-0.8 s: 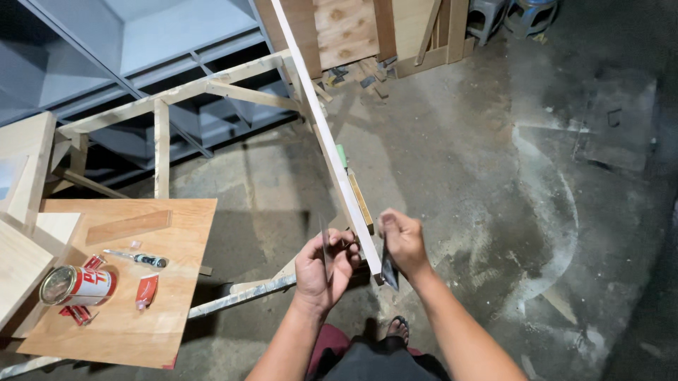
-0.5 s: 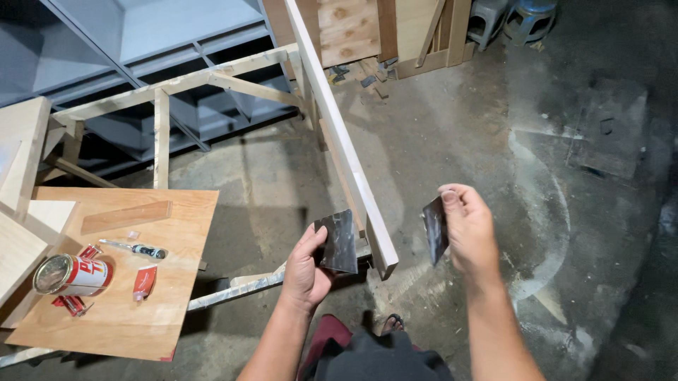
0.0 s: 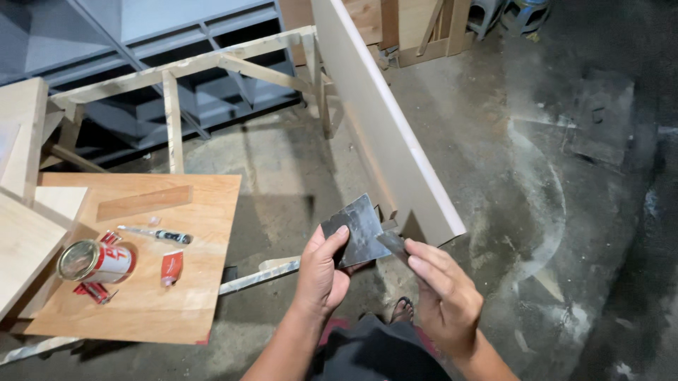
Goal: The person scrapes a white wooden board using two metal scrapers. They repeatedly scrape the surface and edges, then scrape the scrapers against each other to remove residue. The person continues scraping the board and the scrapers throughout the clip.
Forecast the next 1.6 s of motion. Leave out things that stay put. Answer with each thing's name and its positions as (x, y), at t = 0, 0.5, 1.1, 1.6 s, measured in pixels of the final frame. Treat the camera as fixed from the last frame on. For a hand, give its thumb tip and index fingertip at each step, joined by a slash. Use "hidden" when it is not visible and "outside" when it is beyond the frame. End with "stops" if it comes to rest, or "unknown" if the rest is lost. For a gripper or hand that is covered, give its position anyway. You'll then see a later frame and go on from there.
metal scraper blade: (357, 232) (313, 242) (331, 276) (313, 269)
metal scraper blade: (396, 248) (327, 266) (392, 252) (362, 238)
left hand: (346, 229)/(344, 218) (307, 244)/(305, 234) (323, 270)/(327, 255) (304, 262)/(303, 252)
right hand: (415, 275)/(413, 264) (348, 288)/(336, 273) (394, 212)/(382, 215) (370, 204)/(359, 213)

